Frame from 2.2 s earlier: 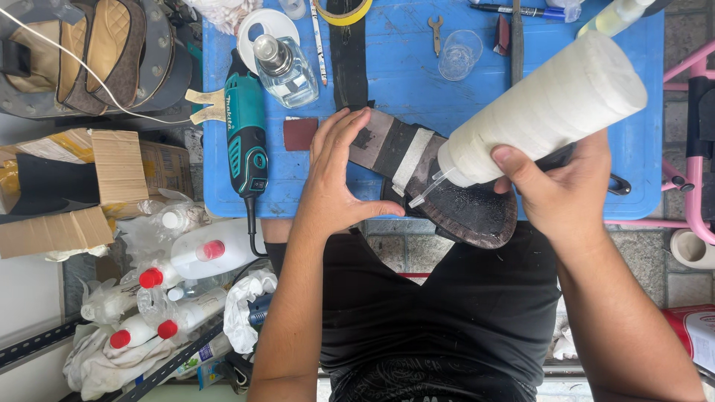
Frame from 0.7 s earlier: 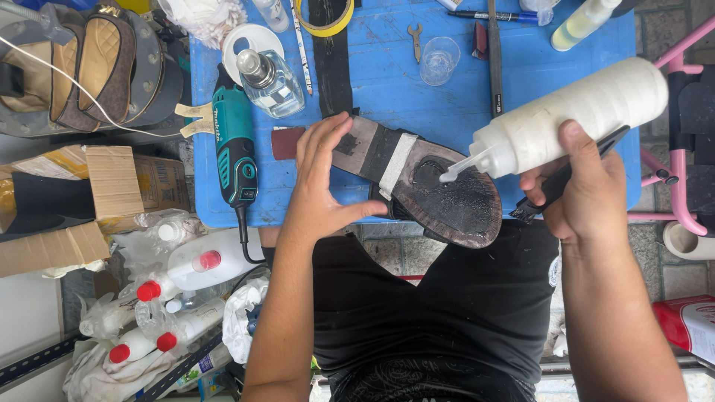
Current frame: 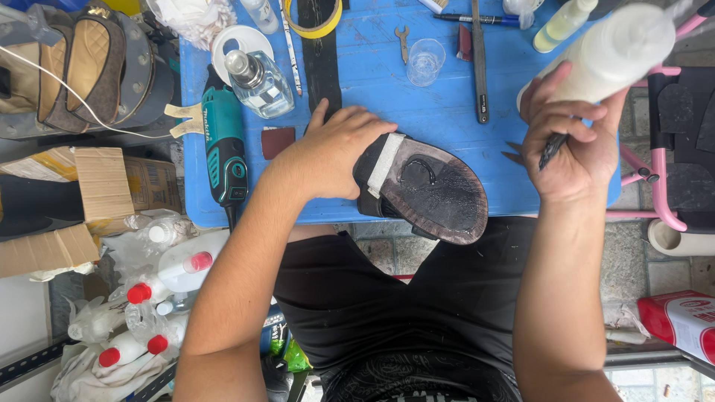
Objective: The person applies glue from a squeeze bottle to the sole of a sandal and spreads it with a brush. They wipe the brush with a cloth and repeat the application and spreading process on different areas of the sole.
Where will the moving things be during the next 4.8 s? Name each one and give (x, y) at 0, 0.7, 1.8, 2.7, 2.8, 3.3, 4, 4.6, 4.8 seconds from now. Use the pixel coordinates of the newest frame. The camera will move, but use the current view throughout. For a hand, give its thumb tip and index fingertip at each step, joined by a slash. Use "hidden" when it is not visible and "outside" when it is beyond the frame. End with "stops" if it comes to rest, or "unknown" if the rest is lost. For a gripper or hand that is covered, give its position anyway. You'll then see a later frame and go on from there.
black glue brush: (556, 143) (531, 146) (498, 124) (477, 130) (464, 127) (451, 161) (449, 126) (443, 146) (432, 148)
left hand: (350, 196)/(393, 126) (352, 198)/(392, 139) stops
right hand: (637, 74)/(558, 82) (560, 123)/(515, 136) (477, 137)/(483, 131) (451, 144)/(456, 136) (444, 137)/(450, 132) (433, 175)/(436, 163) (428, 136)/(435, 132) (422, 159)/(428, 151) (416, 153)/(426, 142)

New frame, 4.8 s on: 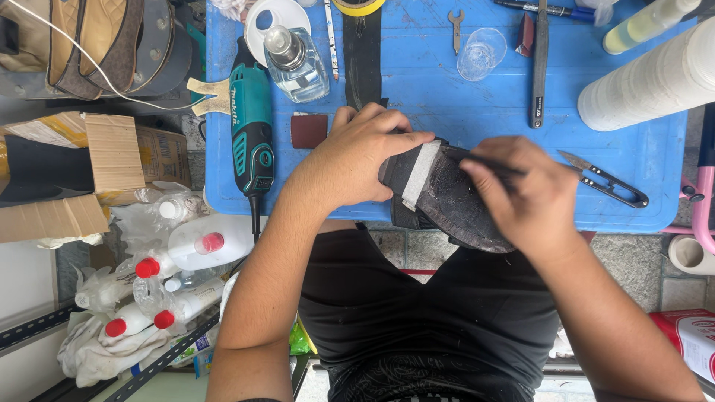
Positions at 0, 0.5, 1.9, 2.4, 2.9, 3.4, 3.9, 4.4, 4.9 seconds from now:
black glue brush: (483, 161) (483, 159) (487, 149) (482, 152) (504, 128) (508, 120) (500, 151) (486, 169) (649, 218)
left hand: (388, 201)/(434, 144) (386, 201)/(434, 147) (385, 200)/(433, 144) (388, 200)/(433, 144) (385, 199)/(434, 145) (385, 201)/(433, 145) (386, 204)/(432, 144) (385, 203)/(431, 144) (393, 195)/(422, 127)
right hand: (463, 164)/(477, 153) (458, 174)/(472, 170) (457, 162)/(466, 160) (456, 167)/(465, 162) (478, 134)/(486, 136) (486, 122)/(494, 122) (469, 165)/(482, 172) (457, 187)/(464, 182) (714, 170)/(672, 188)

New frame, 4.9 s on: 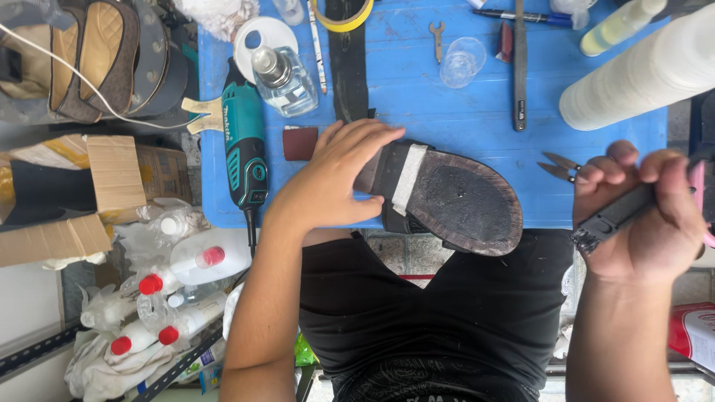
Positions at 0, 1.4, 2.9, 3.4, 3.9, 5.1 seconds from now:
dark sandal with white tape strip: (427, 186) (425, 188) (423, 189) (410, 187) (417, 189) (418, 192)
large white glue squeeze bottle: (643, 69) (538, 112) (625, 67) (615, 73) stops
black glue brush: (626, 210) (571, 161) (587, 160) (580, 184) (493, 140) (467, 125)
left hand: (378, 201)/(400, 134) (390, 159)/(395, 148) (387, 158)/(391, 146) (370, 236)/(384, 142) (387, 227)/(392, 150) (392, 231)/(394, 155)
right hand: (683, 159)/(645, 179) (514, 144)/(544, 115) (655, 89)/(583, 89) (632, 136)/(565, 152) (477, 157)/(481, 150) (453, 138)/(465, 139)

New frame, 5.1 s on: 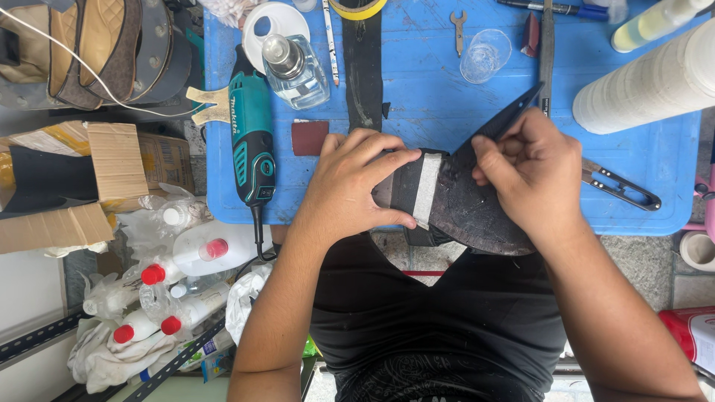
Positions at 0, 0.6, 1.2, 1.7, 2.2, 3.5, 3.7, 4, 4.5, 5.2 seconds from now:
dark sandal with white tape strip: (440, 195) (436, 195) (436, 194) (435, 194) (437, 194) (436, 190) (434, 189) (433, 188) (431, 191) (424, 154)
black glue brush: (495, 127) (515, 132) (520, 133) (516, 137) (527, 161) (554, 186) (573, 183) (599, 185) (615, 227) (604, 209)
left hand: (411, 235)/(416, 156) (410, 234)/(415, 157) (411, 233)/(416, 156) (412, 233)/(418, 157) (415, 230)/(417, 154) (427, 238)/(394, 171) (428, 239)/(390, 174) (426, 238)/(388, 175) (425, 239)/(387, 174) (407, 215)/(370, 160)
right hand: (479, 140)/(492, 141) (498, 137)/(510, 131) (501, 137)/(513, 134) (499, 141)/(511, 135) (500, 172)/(508, 161) (523, 191)/(535, 190) (543, 195)/(559, 179) (562, 193)/(576, 185) (597, 219)/(606, 210) (626, 217)/(612, 230)

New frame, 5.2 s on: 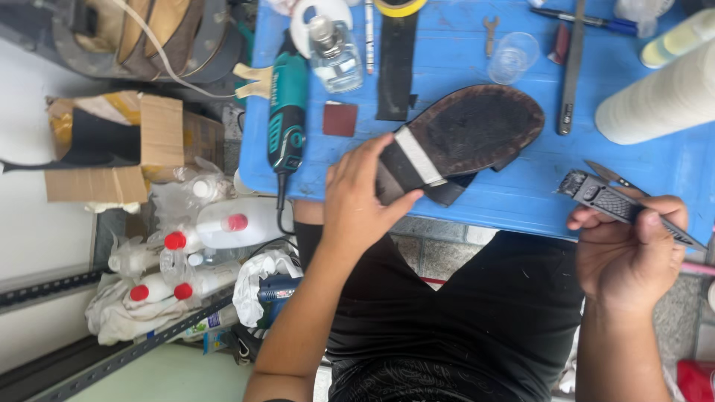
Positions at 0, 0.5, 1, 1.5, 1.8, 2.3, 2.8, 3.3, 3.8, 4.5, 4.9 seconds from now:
black glue brush: (626, 208) (510, 230) (467, 227) (418, 255) (445, 271) (475, 271) (513, 261) (551, 252) (604, 235) (544, 259) (501, 250)
white wiping cloth: (259, 281) (259, 281) (293, 219) (290, 300) (338, 299) (442, 284) (497, 332) (541, 286) (488, 281) (492, 273) (461, 286)
left hand: (420, 194)/(389, 136) (286, 174)/(282, 163) (288, 220)/(266, 207) (318, 263)/(326, 242) (379, 288)/(372, 271) (468, 297)/(433, 276) (511, 320)/(469, 298) (531, 271)/(495, 270) (481, 271)/(458, 265) (496, 267)/(477, 248) (450, 242)/(472, 235)
right hand: (648, 218)/(632, 231) (522, 236)/(523, 227) (490, 231)/(478, 223) (421, 260)/(418, 248) (431, 281)/(428, 264) (475, 278)/(477, 261) (516, 288)/(517, 277) (540, 256)/(545, 246) (597, 231)/(611, 220) (522, 260)/(528, 248) (493, 255)/(497, 241)

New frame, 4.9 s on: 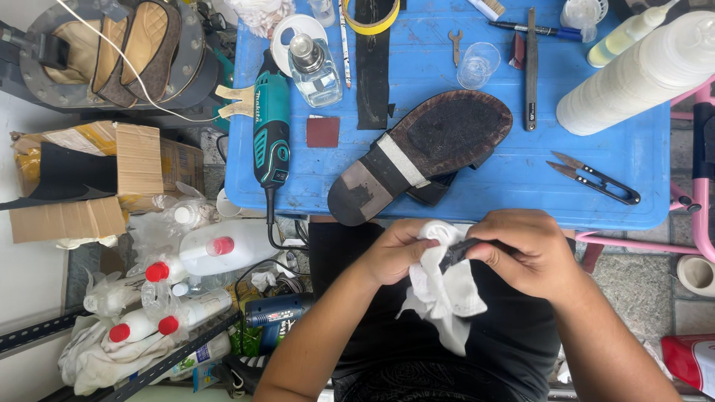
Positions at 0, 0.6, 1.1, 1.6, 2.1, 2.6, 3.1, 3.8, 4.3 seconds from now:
dark sandal with white tape strip: (420, 154) (420, 154) (420, 154) (420, 154) (420, 154) (419, 154) (431, 170) (422, 176) (418, 178)
black glue brush: (475, 248) (485, 220) (463, 229) (535, 182) (541, 166) (528, 142) (545, 151) (535, 137) (534, 120)
white wiping cloth: (441, 285) (378, 235) (413, 239) (277, 282) (283, 325) hidden hidden hidden hidden
left hand: (430, 247)/(449, 239) (385, 234)/(381, 213) (426, 212)/(435, 205) (283, 268)/(267, 260) (234, 233)/(214, 249) (367, 157)/(365, 150) (430, 182)/(384, 140) (390, 175)/(372, 141) (341, 161)/(343, 162)
right hand: (468, 253)/(471, 240) (473, 221)/(467, 212) (451, 233)/(443, 220) (516, 198)/(525, 178) (514, 171)/(512, 164) (496, 153)/(528, 111) (493, 162)/(520, 108) (490, 142)/(499, 109) (491, 128)/(493, 102)

